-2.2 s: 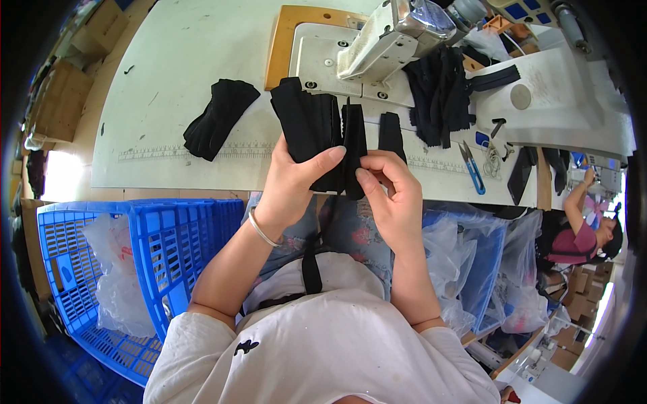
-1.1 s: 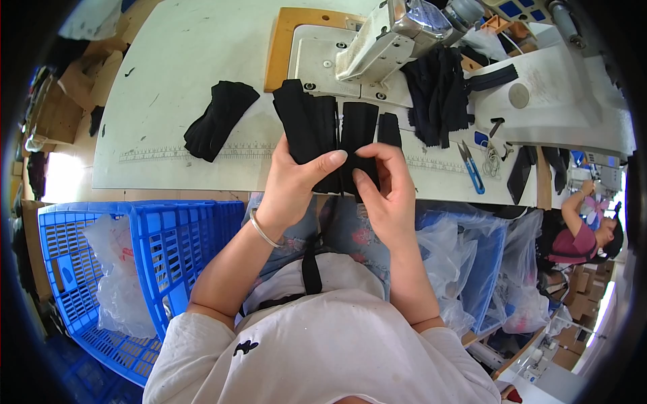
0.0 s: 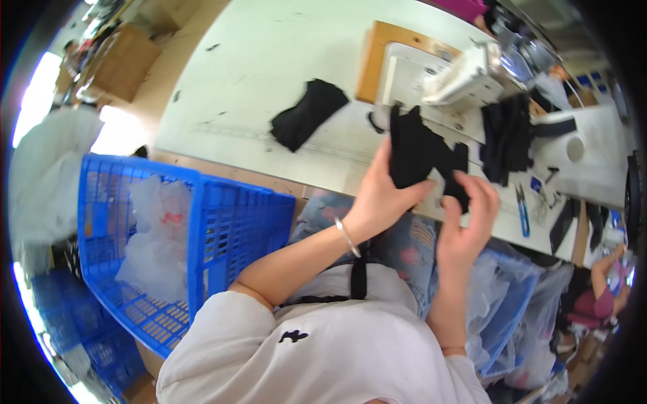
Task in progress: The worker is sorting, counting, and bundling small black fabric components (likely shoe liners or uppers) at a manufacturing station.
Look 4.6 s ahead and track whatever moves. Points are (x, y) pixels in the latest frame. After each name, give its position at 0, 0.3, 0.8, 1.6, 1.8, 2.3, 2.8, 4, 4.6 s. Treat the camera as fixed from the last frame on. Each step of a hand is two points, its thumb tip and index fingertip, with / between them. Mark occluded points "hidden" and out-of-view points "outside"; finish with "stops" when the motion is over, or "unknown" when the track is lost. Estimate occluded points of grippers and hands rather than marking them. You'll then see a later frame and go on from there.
bundle of black fabric strips: (412, 151) (415, 150) (448, 148) (405, 147) (401, 147) (398, 148) (401, 147) (390, 148) (398, 149)
left hand: (428, 183)/(409, 147) (417, 197)/(406, 136) (448, 193)/(442, 136) (404, 166)/(410, 134) (403, 165)/(409, 135) (406, 175)/(414, 151) (397, 169)/(410, 147) (398, 163)/(411, 145) (389, 162)/(405, 144)
right hand: (435, 197)/(454, 178) (405, 181)/(428, 171) (467, 172)/(469, 162) (406, 193)/(432, 169) (406, 194)/(427, 167) (431, 189)/(435, 177) (409, 194)/(424, 175) (429, 191)/(437, 174) (429, 190)/(440, 169)

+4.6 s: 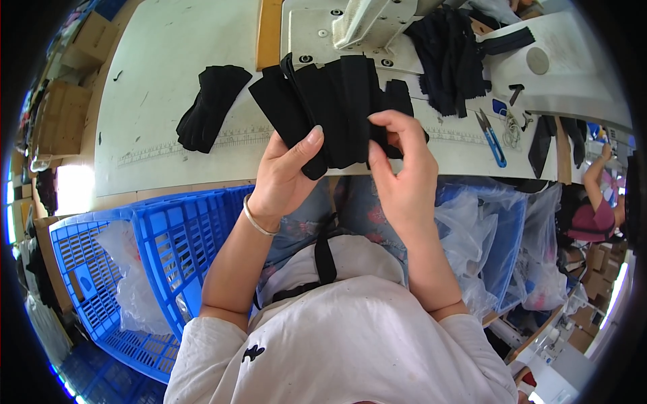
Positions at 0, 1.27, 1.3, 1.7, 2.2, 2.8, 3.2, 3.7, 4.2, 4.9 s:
bundle of black fabric strips: (320, 111) (307, 108) (307, 109) (306, 112) (305, 114) (308, 114) (314, 113) (311, 113) stops
left hand: (314, 130)/(329, 103) (308, 118)/(336, 96) (310, 119)/(336, 95) (313, 130)/(336, 96) (334, 137)/(342, 102) (332, 138)/(337, 114) (334, 135)/(337, 112) (334, 137)/(336, 111) (332, 137)/(336, 112) (328, 136)/(335, 112)
right hand: (371, 147)/(378, 120) (376, 145)/(394, 110) (367, 149)/(386, 112) (351, 157)/(357, 120) (347, 152)/(357, 120) (349, 150)/(362, 126) (375, 133)/(375, 118) (354, 152)/(363, 131) (350, 161)/(364, 137) (359, 148)/(368, 135)

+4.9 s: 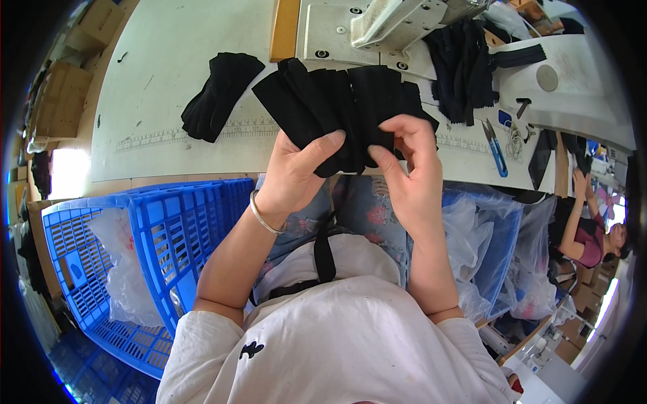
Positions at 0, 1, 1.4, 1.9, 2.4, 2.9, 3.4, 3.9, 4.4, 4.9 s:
bundle of black fabric strips: (321, 111) (307, 109) (311, 107) (296, 111) (254, 127) (277, 126) (318, 140) (307, 143) (301, 146) (310, 148)
left hand: (340, 134)/(348, 111) (334, 122)/(343, 94) (339, 125)/(352, 106) (298, 120)/(325, 102) (253, 126)/(280, 95) (295, 143)/(307, 122) (339, 186)/(319, 140) (326, 171)/(326, 154) (296, 150)/(320, 143) (334, 181)/(334, 155)
right hand: (369, 149)/(379, 136) (396, 138)/(410, 113) (358, 155)/(380, 120) (343, 135)/(352, 126) (289, 173)/(298, 129) (332, 155)/(333, 122) (302, 159)/(320, 78) (319, 143)/(334, 77) (333, 132)/(342, 120) (361, 128)/(368, 118)

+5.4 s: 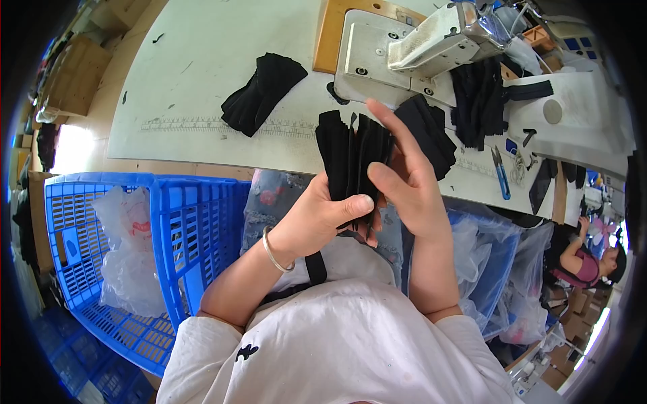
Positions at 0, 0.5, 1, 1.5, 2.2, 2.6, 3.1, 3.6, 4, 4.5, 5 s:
bundle of black fabric strips: (354, 159) (354, 161) (367, 172) (361, 166) (340, 160) (339, 158) (343, 158) stops
left hand: (375, 204)/(376, 179) (383, 211)/(383, 202) (381, 218)/(372, 174) (376, 210)/(374, 202) (369, 194)/(376, 180) (365, 193)/(375, 172) (370, 196)/(377, 172) (369, 200)/(376, 180) (370, 198)/(378, 175) (368, 201)/(376, 184) (365, 203)/(375, 170)
right hand: (368, 170)/(375, 110) (365, 180)/(375, 104) (345, 185)/(357, 99) (356, 173)/(367, 95) (364, 180)/(376, 152) (368, 176)/(375, 158) (369, 176)/(377, 162) (359, 191)/(371, 174) (369, 179)/(378, 169) (360, 192)/(374, 176) (359, 185)/(370, 166)

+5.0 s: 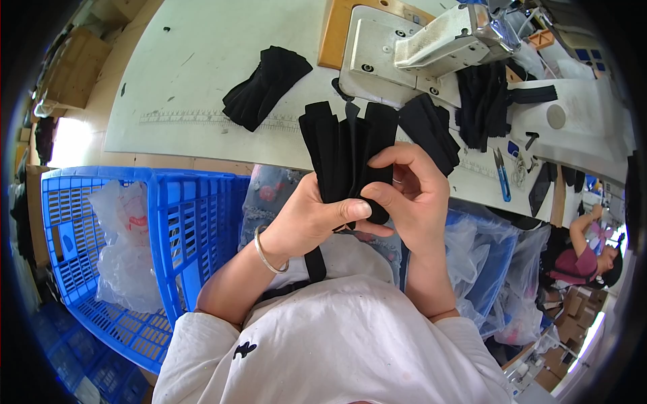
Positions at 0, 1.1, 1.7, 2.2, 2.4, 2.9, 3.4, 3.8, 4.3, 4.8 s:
left hand: (369, 201)/(379, 169) (385, 208)/(372, 180) (385, 210)/(370, 178) (388, 216)/(368, 173) (394, 221)/(365, 167) (392, 224)/(366, 162) (382, 225)/(365, 162) (383, 223)/(367, 164) (382, 221)/(365, 162) (349, 177)/(363, 156)
right hand: (363, 183)/(374, 164) (356, 178)/(372, 165) (366, 167)/(383, 148) (364, 170)/(375, 158) (356, 181)/(370, 161) (353, 184)/(372, 159) (345, 192)/(363, 161) (349, 188)/(364, 162) (350, 187)/(360, 167) (354, 179)/(369, 154)

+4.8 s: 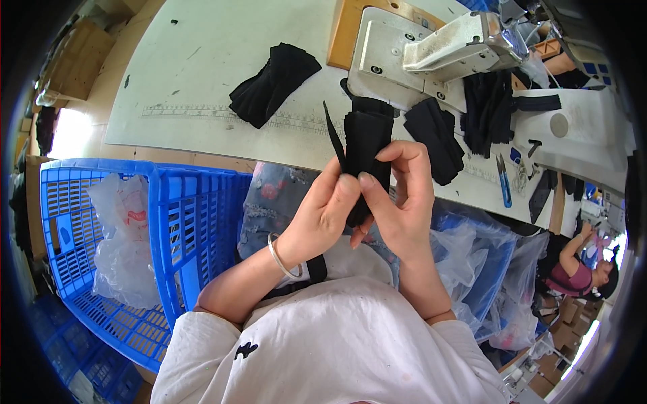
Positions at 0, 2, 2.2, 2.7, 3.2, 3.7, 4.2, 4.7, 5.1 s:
bundle of black fabric strips: (366, 160) (347, 178) (378, 161) (252, 34) (147, 77) stops
bundle of black fabric strips: (274, 85) (274, 85) (274, 85) (274, 85) (274, 85) (274, 85) (271, 81) (334, 140) (312, 120)
left hand: (356, 179)/(369, 158) (339, 187)/(345, 220) (376, 187)/(369, 163) (236, 63)/(224, 57) (151, 79)/(130, 70) (164, 82)/(135, 56) (270, 100)/(242, 72) (323, 144)/(344, 150) (327, 150)/(348, 128)
right hand: (361, 181)/(376, 157) (342, 173)/(330, 133) (366, 162)/(364, 105) (360, 145)/(394, 93) (352, 147)/(358, 113) (346, 151)/(349, 120) (342, 152)/(344, 127) (334, 131)/(341, 74) (346, 75)/(347, 48)

